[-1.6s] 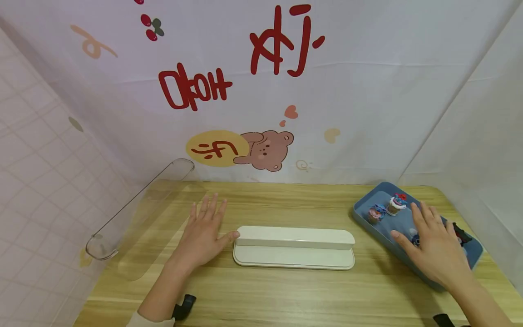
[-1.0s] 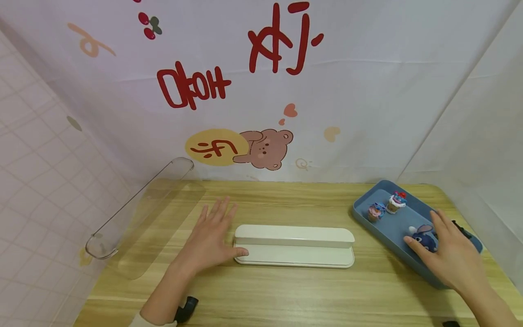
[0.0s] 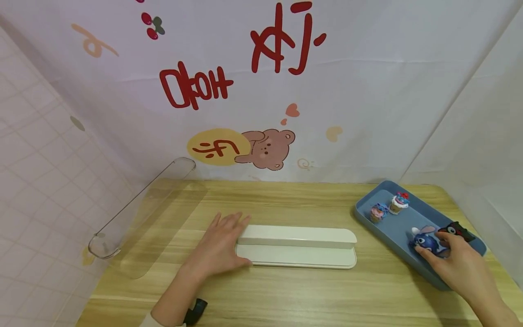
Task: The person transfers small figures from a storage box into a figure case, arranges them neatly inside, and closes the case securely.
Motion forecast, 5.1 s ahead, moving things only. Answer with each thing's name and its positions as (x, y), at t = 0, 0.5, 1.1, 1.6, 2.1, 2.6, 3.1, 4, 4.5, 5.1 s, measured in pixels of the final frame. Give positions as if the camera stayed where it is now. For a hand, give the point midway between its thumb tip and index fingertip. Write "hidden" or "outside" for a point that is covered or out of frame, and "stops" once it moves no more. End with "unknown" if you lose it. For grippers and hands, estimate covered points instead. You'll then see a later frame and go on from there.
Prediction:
large blue Stitch figure: (427, 242) (427, 241) (427, 241) (429, 240) (431, 236) (425, 231) (409, 226) (374, 223) (356, 222) (336, 220)
right hand: (432, 243) (430, 245) (431, 246) (435, 244) (438, 240) (430, 236) (413, 230) (378, 226) (361, 227) (340, 224)

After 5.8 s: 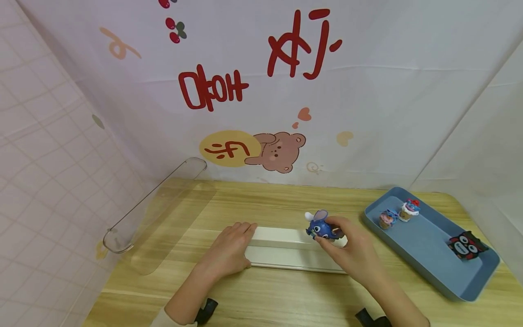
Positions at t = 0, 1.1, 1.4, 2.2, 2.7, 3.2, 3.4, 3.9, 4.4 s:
large blue Stitch figure: (320, 230) (290, 237) (285, 240) (272, 248) (268, 249) stops
right hand: (322, 233) (292, 241) (285, 245) (272, 252) (269, 254) stops

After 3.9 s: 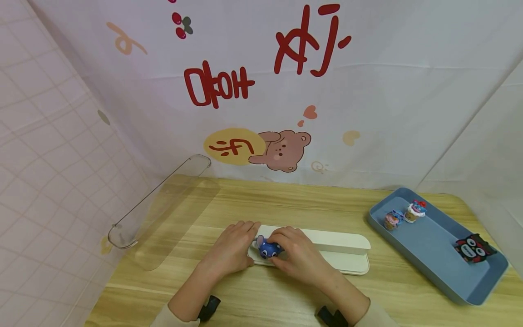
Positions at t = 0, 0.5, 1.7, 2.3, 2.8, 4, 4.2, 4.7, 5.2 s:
small Stitch figure with pink cupcake: (392, 220) (392, 220) (392, 220) (392, 220) (392, 220) (392, 220) (392, 220) (394, 217) (402, 213)
right hand: (269, 254) (269, 254) (275, 248) (315, 224) (371, 210) (393, 214) (392, 217) (392, 218) (398, 214)

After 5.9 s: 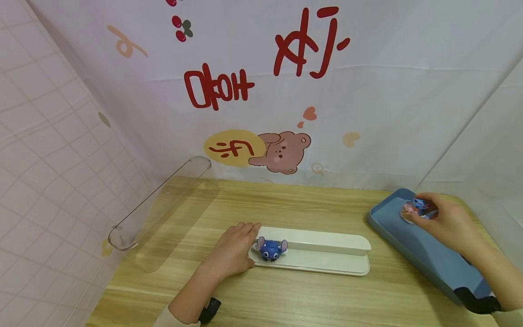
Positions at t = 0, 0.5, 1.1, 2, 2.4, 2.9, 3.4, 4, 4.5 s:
small Stitch figure with pink cupcake: (413, 209) (414, 208) (405, 211) (375, 221) (363, 224) (352, 228) (335, 235) (316, 244) (308, 247)
right hand: (414, 208) (416, 208) (407, 213) (377, 224) (365, 228) (354, 231) (337, 237) (316, 247) (307, 249)

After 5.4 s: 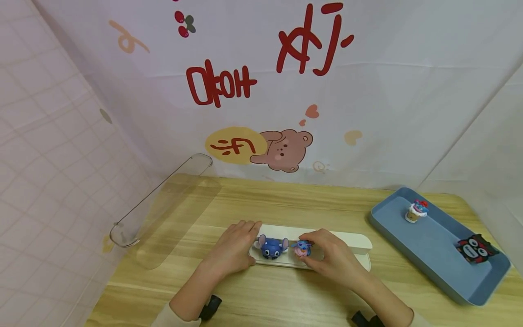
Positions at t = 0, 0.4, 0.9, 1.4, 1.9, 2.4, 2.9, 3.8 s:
right hand: (302, 251) (300, 251) (299, 251) (298, 252) (300, 251) (318, 243) (355, 236) (420, 222)

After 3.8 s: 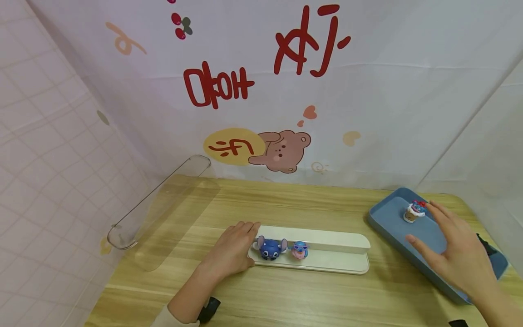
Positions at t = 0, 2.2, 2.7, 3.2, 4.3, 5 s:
black and red cartoon cat figure: (485, 244) (469, 244) (472, 241) (475, 238) (452, 233) (431, 232)
right hand: (418, 222) (478, 242) (478, 237) (479, 228) (460, 228) (435, 229)

